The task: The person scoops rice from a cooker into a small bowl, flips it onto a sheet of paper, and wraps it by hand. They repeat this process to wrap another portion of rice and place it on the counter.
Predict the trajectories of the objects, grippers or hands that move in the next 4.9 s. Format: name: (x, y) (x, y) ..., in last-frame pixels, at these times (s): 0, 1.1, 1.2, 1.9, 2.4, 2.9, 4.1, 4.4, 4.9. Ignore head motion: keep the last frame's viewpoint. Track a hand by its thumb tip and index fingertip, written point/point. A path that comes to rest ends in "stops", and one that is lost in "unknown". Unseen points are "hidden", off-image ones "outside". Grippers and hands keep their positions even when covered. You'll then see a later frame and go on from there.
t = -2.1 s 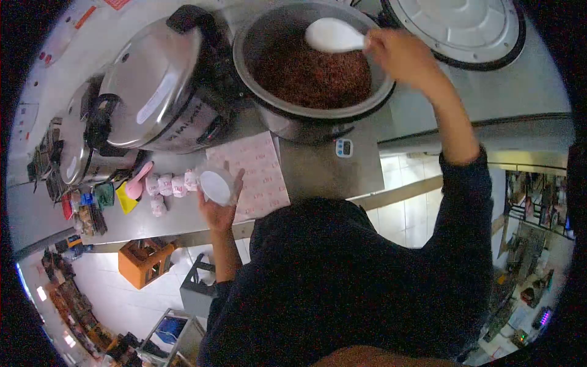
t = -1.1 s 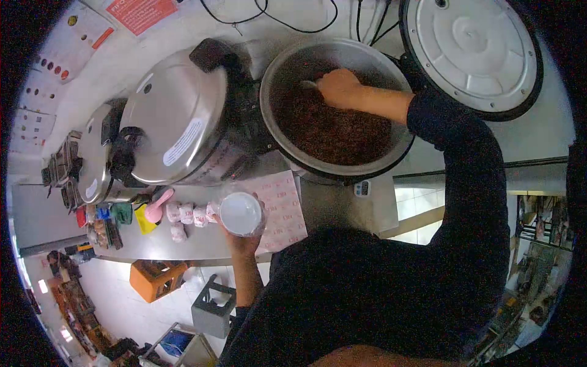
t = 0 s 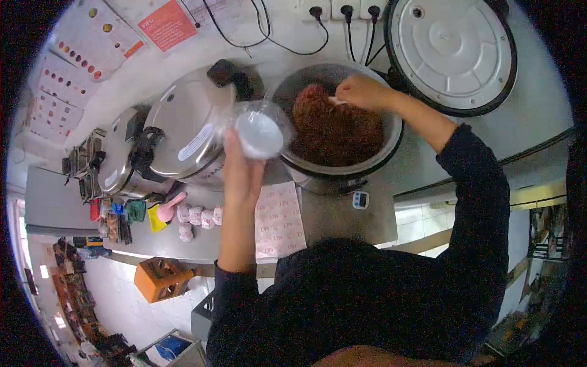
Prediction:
white rice paddle: (334, 100) (362, 69) (358, 74) (318, 95) (299, 139) (342, 87) (310, 112) (337, 93) (323, 98)
small white plastic-lined bowl: (259, 134) (317, 94) (317, 91) (292, 97) (241, 146) (278, 118) (299, 112) (294, 118) (293, 118)
portion of red rice: (313, 101) (322, 86) (322, 84) (277, 116) (244, 143) (280, 115) (292, 116) stops
left hand: (225, 132)/(247, 122) (288, 79)/(314, 73) (288, 79)/(308, 72) (265, 87)/(281, 81) (202, 148)/(227, 125) (244, 114)/(263, 104) (264, 98)/(289, 91) (262, 107)/(275, 100) (256, 116)/(274, 104)
right hand: (333, 99)/(345, 106) (373, 105)/(364, 81) (367, 107)/(360, 85) (343, 116)/(342, 109) (314, 142)/(314, 140) (363, 89)/(364, 89) (334, 96)/(347, 115) (347, 91)/(357, 97) (343, 106)/(349, 108)

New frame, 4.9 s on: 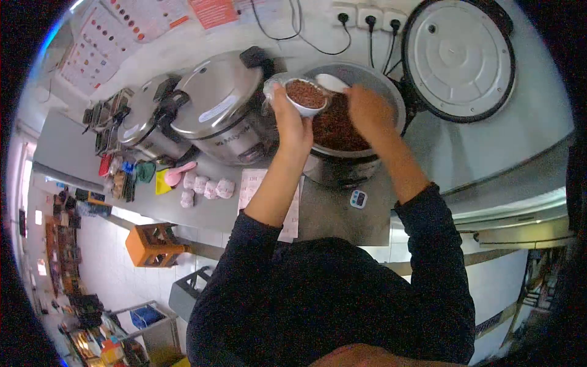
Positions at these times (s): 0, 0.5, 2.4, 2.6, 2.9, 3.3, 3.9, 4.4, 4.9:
white rice paddle: (333, 83) (340, 140) hidden (328, 198) stops
small white plastic-lined bowl: (305, 97) (250, 156) (285, 209) (291, 207) (266, 202) (270, 199) (312, 213) (315, 206) (315, 206)
pink printed wrapping paper: (257, 193) (257, 193) (257, 193) (257, 193) (257, 193) (257, 193) (266, 201) (274, 198) (278, 189)
portion of red rice: (305, 94) (249, 155) (284, 207) (291, 204) (285, 202) (279, 200) (271, 196) (271, 196) hidden
left hand: (274, 89)/(292, 83) (217, 154)/(247, 137) (256, 231)/(258, 227) (255, 233)/(260, 226) (254, 231)/(259, 223) (255, 230)/(258, 225) (252, 222)/(255, 219) (256, 201)/(258, 198) (273, 195)/(273, 174)
right hand: (350, 94)/(356, 99) (380, 156)/(374, 149) (296, 199)/(284, 201) (301, 198)/(289, 201) (261, 211)/(266, 194) (263, 203)/(270, 189) (315, 205)/(325, 197) (293, 198)/(293, 194) (281, 194)/(282, 182)

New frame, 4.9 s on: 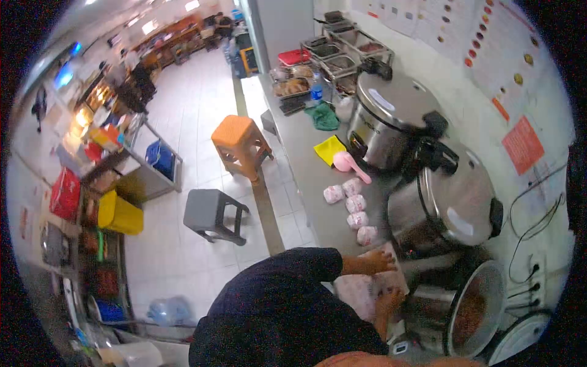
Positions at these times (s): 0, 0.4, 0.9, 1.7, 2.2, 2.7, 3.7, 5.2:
white rice paddle: (396, 329) (396, 329) (396, 329) (396, 329) (396, 329) (396, 329) (396, 329) (470, 344)
small white plastic-lined bowl: (388, 325) (388, 325) (388, 325) (388, 325) (388, 325) (388, 325) (376, 325) (391, 276)
pink printed wrapping paper: (383, 280) (381, 272) (378, 279) (375, 281) (378, 282) (376, 280) (339, 228) (347, 209)
left hand: (375, 277)/(396, 270) (384, 275)/(397, 269) (387, 267)/(392, 265) (360, 276)/(367, 274) (376, 267)/(374, 265) (369, 293)/(370, 276) (342, 238)/(347, 223) (394, 262)/(399, 269)
right hand: (384, 289)/(395, 285) (386, 285)/(397, 277) (387, 280)/(397, 273) (376, 297)/(387, 290) (382, 293)/(389, 286) (373, 293)/(382, 287) (374, 323)/(386, 320) (465, 365)/(465, 362)

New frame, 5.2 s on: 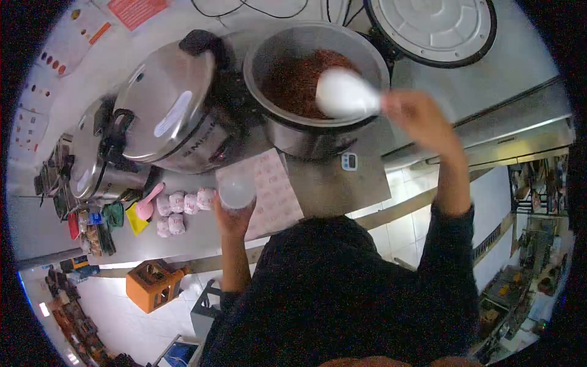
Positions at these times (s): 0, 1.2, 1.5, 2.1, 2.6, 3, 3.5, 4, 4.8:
white rice paddle: (350, 95) (296, 70) (284, 89) (307, 88) (323, 18) (328, 23) (297, 56) (282, 97) (316, 39)
small white plastic-lined bowl: (236, 192) (247, 190) (260, 181) (240, 102) (311, 31) (312, 33) (262, 64) (250, 115) (309, 41)
portion of red rice: hidden hidden hidden (289, 82) (303, 22) (303, 25) (252, 66) (244, 116) hidden
left hand: (216, 193)/(230, 181) (222, 197)/(236, 181) (234, 186)/(249, 169) (211, 110)/(207, 101) (293, 23)/(305, 16) (289, 19)/(304, 15) (216, 68)/(244, 45) (198, 129)/(231, 99) (285, 26)/(300, 22)
right hand: (384, 108)/(381, 105) (320, 79)/(322, 76) (304, 93)/(308, 93) (315, 83)/(318, 85) (356, 48)/(349, 39) (362, 50)/(348, 37) (310, 60)/(309, 57) (299, 96)/(298, 93) (348, 68)/(349, 65)

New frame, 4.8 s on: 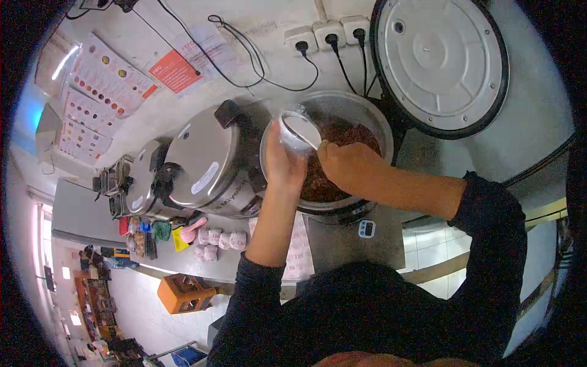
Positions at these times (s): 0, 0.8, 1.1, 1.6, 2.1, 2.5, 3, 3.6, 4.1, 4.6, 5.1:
white rice paddle: (303, 131) (302, 135) (293, 143) (337, 135) (326, 253) (289, 258) stops
small white plastic-lined bowl: (297, 134) (294, 142) (285, 138) (260, 135) (250, 257) (289, 259) (278, 248) (320, 241) (333, 243) stops
portion of red rice: hidden (296, 152) (281, 125) (259, 132) (247, 256) (281, 259) (274, 253) (265, 246) stops
left hand: (273, 123)/(290, 114) (264, 134)/(289, 124) (253, 134)/(279, 119) (232, 139)/(253, 120) (236, 255)/(246, 245) (265, 253)/(278, 250) (269, 278)/(270, 270) (266, 270)/(267, 268) (259, 263)/(259, 260) (267, 252)/(263, 248) (272, 267)/(272, 262)
right hand: (329, 161)/(332, 156) (316, 122)/(338, 129) (311, 126)/(332, 135) (349, 124)/(367, 126) (351, 259)/(351, 254) (295, 246)/(288, 250) (270, 254)/(272, 241) (312, 242)/(318, 237) (293, 260)/(295, 255) (293, 242)/(297, 239) (289, 264)/(297, 258)

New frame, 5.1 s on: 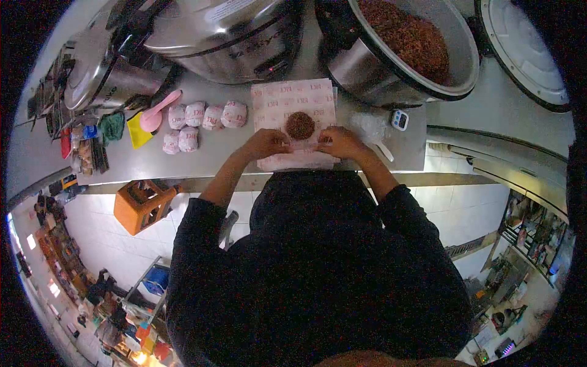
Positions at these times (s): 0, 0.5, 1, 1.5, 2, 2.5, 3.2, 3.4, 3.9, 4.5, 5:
pink printed wrapping paper: (295, 121) (296, 118) (295, 112) (294, 108) (293, 106) (299, 121) (310, 107) (308, 107) (310, 109) (291, 133) (258, 153)
left hand: (287, 151)/(286, 145) (281, 126)/(276, 121) (287, 119)/(285, 90) (284, 111)/(279, 87) (280, 95)/(279, 88) (288, 138)/(292, 131) (286, 124)/(285, 117) (283, 114)/(282, 110) (305, 140)/(291, 129) (268, 145)/(277, 133) (225, 161)/(238, 154)
right hand: (317, 147)/(323, 140) (317, 120)/(323, 115) (317, 116)/(314, 90) (314, 116)/(311, 92) (309, 110)/(309, 79) (319, 125)/(310, 114) (321, 119)/(321, 112) (315, 113)/(315, 104) (315, 141)/(314, 125) (274, 155)/(262, 154) (260, 174)/(237, 169)

